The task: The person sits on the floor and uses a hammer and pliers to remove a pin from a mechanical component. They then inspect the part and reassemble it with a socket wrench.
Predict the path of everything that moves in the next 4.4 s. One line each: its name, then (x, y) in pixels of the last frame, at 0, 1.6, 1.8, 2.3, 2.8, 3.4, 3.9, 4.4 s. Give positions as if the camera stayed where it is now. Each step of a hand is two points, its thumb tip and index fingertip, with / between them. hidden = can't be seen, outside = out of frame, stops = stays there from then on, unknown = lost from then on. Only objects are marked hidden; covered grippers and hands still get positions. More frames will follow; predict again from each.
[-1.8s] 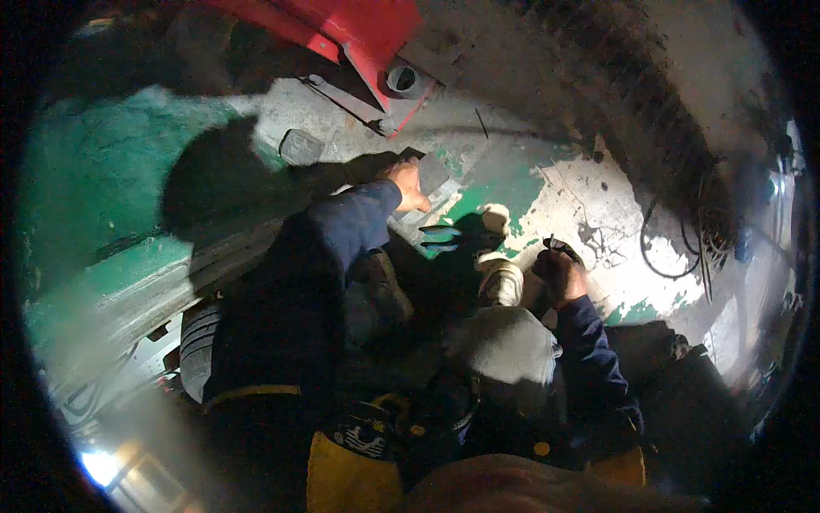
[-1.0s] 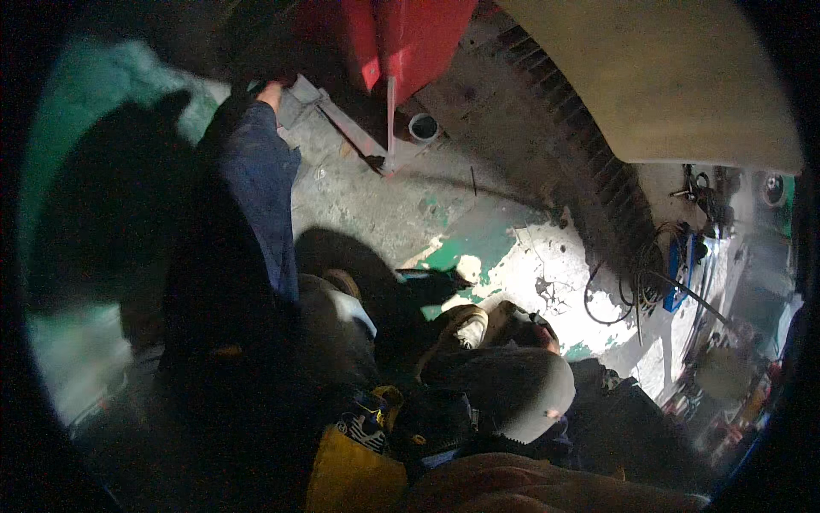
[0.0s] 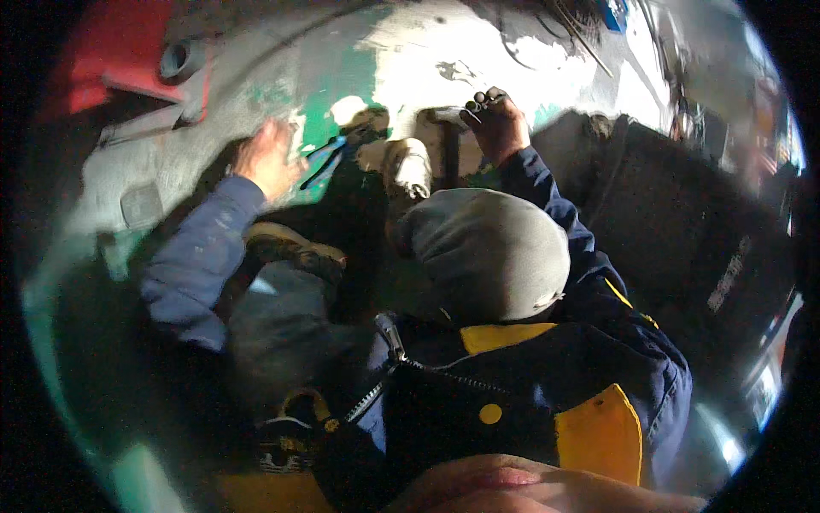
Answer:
blue-handled pliers: (327, 159) (780, 164) hidden hidden hidden hidden hidden hidden
bunch of metal sockets: (482, 103) (539, 326) (542, 287) (665, 108) (673, 14) (720, 58) hidden hidden
left hand: (295, 158)/(285, 120) (787, 174)/(768, 163) unknown
right hand: (493, 103)/(488, 102) (556, 301)/(555, 291) (559, 245)/(551, 236) (671, 109)/(660, 106) (681, 21)/(671, 17) (721, 53)/(717, 54) unknown

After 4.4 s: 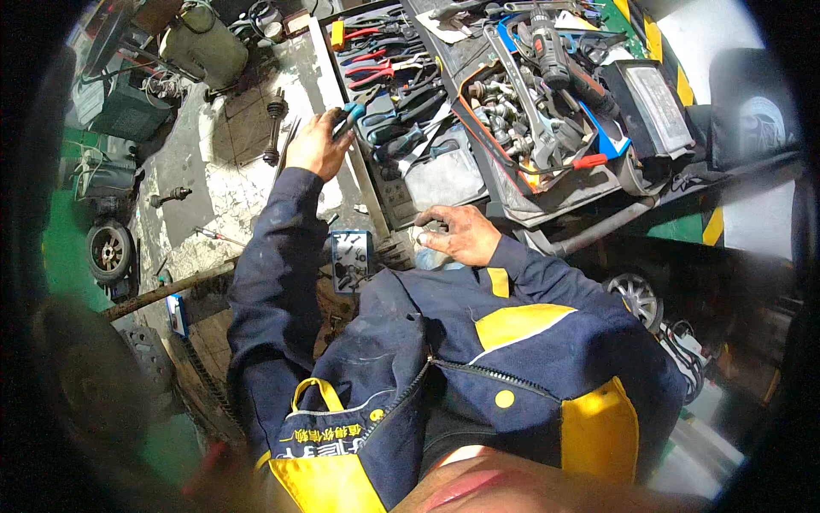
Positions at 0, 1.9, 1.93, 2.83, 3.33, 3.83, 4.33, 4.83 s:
blue-handled pliers: (348, 118) (382, 78) (381, 79) hidden hidden hidden hidden hidden
bunch of metal sockets: (424, 233) hidden hidden (302, 166) (301, 246) (375, 305) (375, 283) (349, 269)
tool cart drawer of pliers: (400, 122) (400, 122) (400, 122) (375, 167) (345, 260) (345, 260) hidden hidden
left hand: (347, 136)/(333, 114) (368, 101)/(374, 81) (370, 100)/(375, 82) (400, 204)/(385, 197) (378, 351)/(375, 359) (397, 384)/(388, 393) (398, 343)/(398, 344) (412, 318)/(410, 316)
right hand: (419, 237)/(420, 220) (385, 65)/(386, 50) (387, 68)/(386, 53) (312, 158)/(305, 161) (313, 246)/(302, 236) (380, 314)/(380, 308) (383, 287)/(383, 284) (354, 269)/(356, 263)

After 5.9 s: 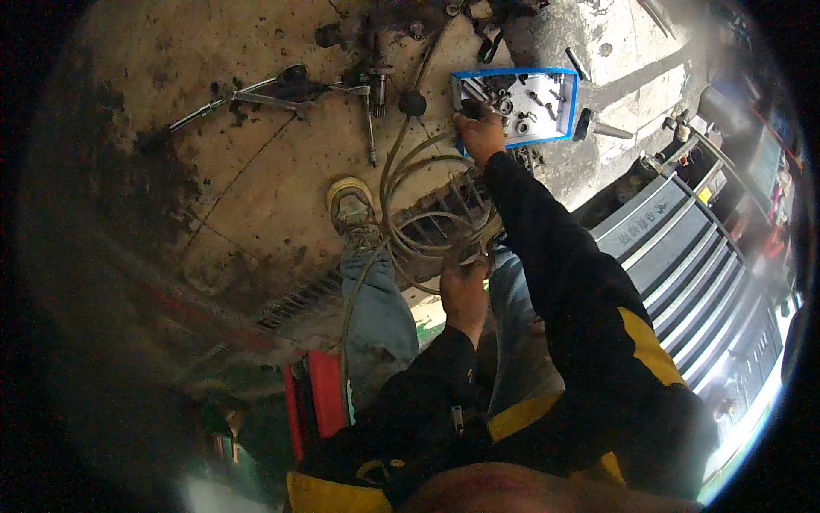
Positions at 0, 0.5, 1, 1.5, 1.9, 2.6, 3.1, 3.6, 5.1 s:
bunch of metal sockets: (473, 108) (477, 90) stops
drive shaft with cast support bracket: (391, 23) (391, 23) (391, 23) (387, 4) outside (430, 87) (382, 69) (477, 209) (535, 250)
left hand: (482, 260)/(476, 247) (441, 256)/(424, 237) (369, 276)/(363, 253) (289, 397)/(269, 358) (361, 447)/(327, 423) (447, 394)/(450, 379) (401, 379)/(397, 355) (409, 256)/(356, 208) (501, 154)/(500, 134)
right hand: (456, 117)/(464, 107) (381, 85)/(403, 70) (378, 75)/(395, 65) (366, 64)/(381, 53) (408, 43)/(400, 44) (415, 118)/(411, 119) (394, 110)/(386, 107) (441, 225)/(433, 190) (526, 269)/(516, 219)

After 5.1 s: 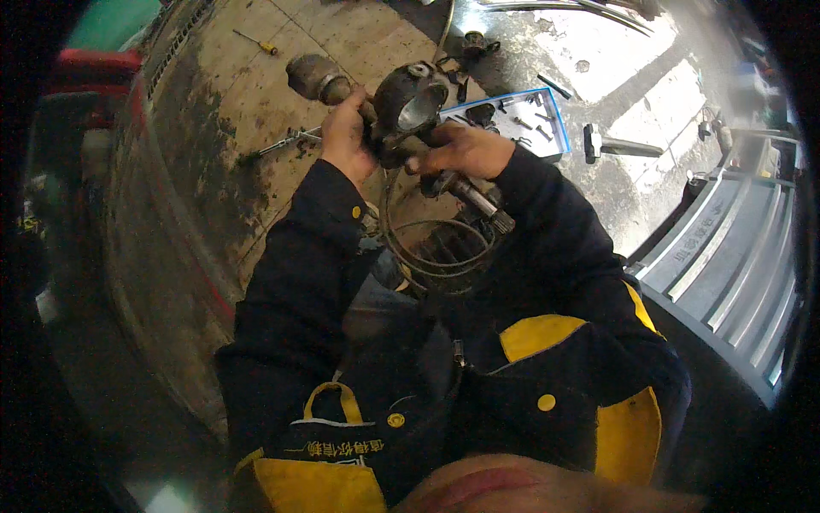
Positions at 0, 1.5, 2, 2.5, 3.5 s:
drive shaft with cast support bracket: (395, 126) (371, 111) (398, 143) (397, 151) (426, 143)
left hand: (361, 82)/(381, 85) (318, 83)/(341, 81) (386, 88)/(393, 97) (417, 106)/(415, 112) (397, 184)/(384, 171)
right hand: (418, 166)/(429, 151) (473, 95)/(467, 80) (416, 175)/(398, 140) (469, 84)/(429, 67) (455, 82)/(457, 64)

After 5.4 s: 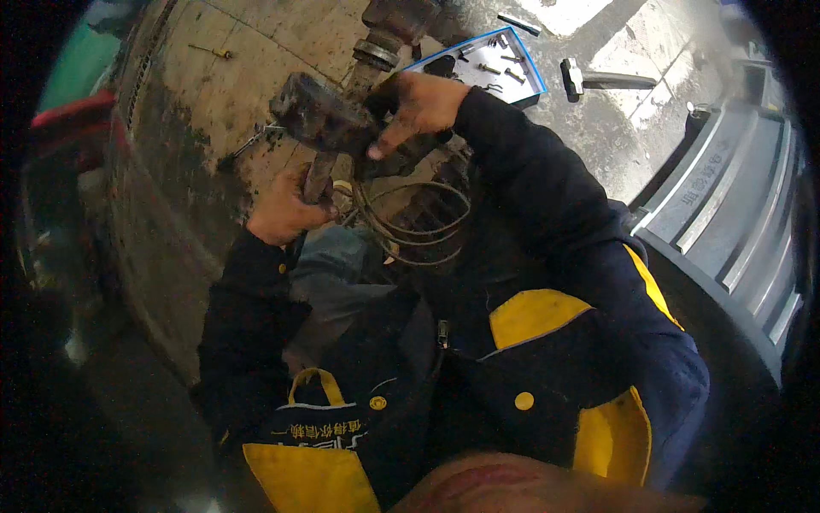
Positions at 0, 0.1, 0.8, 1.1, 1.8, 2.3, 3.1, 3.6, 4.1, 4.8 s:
drive shaft with cast support bracket: (343, 122) (344, 120) (343, 106) (342, 121) (299, 116) (292, 113) (284, 101) (282, 100) (287, 99) (283, 87)
left hand: (328, 211)/(318, 174) (326, 203)/(313, 169) (325, 179)/(316, 158) (356, 166)/(353, 153) (270, 115)/(289, 110) (259, 105)/(285, 108) (282, 136)/(285, 137) (287, 139)/(285, 128) (292, 137)/(287, 122) (280, 136)/(278, 124)
right hand: (379, 170)/(361, 123) (382, 156)/(365, 111) (375, 141)/(345, 77) (372, 150)/(355, 104) (397, 111)/(366, 85) (344, 119)/(336, 115) (349, 97)/(335, 81) (345, 93)/(330, 75) (353, 99)/(340, 73) (350, 113)/(343, 65)

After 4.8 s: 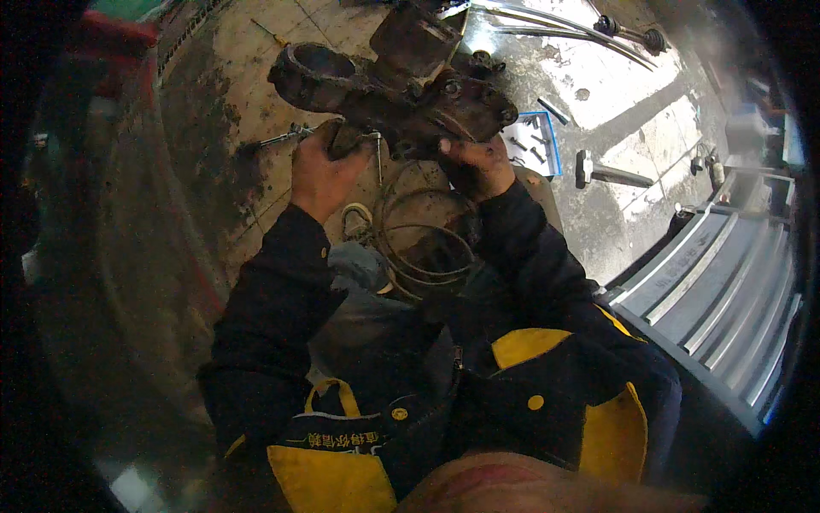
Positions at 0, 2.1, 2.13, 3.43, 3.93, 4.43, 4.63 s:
drive shaft with cast support bracket: (382, 103) (368, 116) (369, 116) (379, 158) (384, 172) (376, 180) (367, 182)
left hand: (365, 143)/(358, 132) (371, 151)/(375, 142) (371, 149)/(374, 141) (369, 174)/(366, 176) (347, 232)/(341, 230) (346, 233)/(341, 229) (343, 226)/(339, 222)
right hand: (433, 148)/(439, 107) (430, 137)/(421, 122) (430, 137)/(421, 122) (406, 161)/(404, 164) (409, 174)/(410, 174) (414, 181)/(415, 183) (401, 191)/(402, 192)

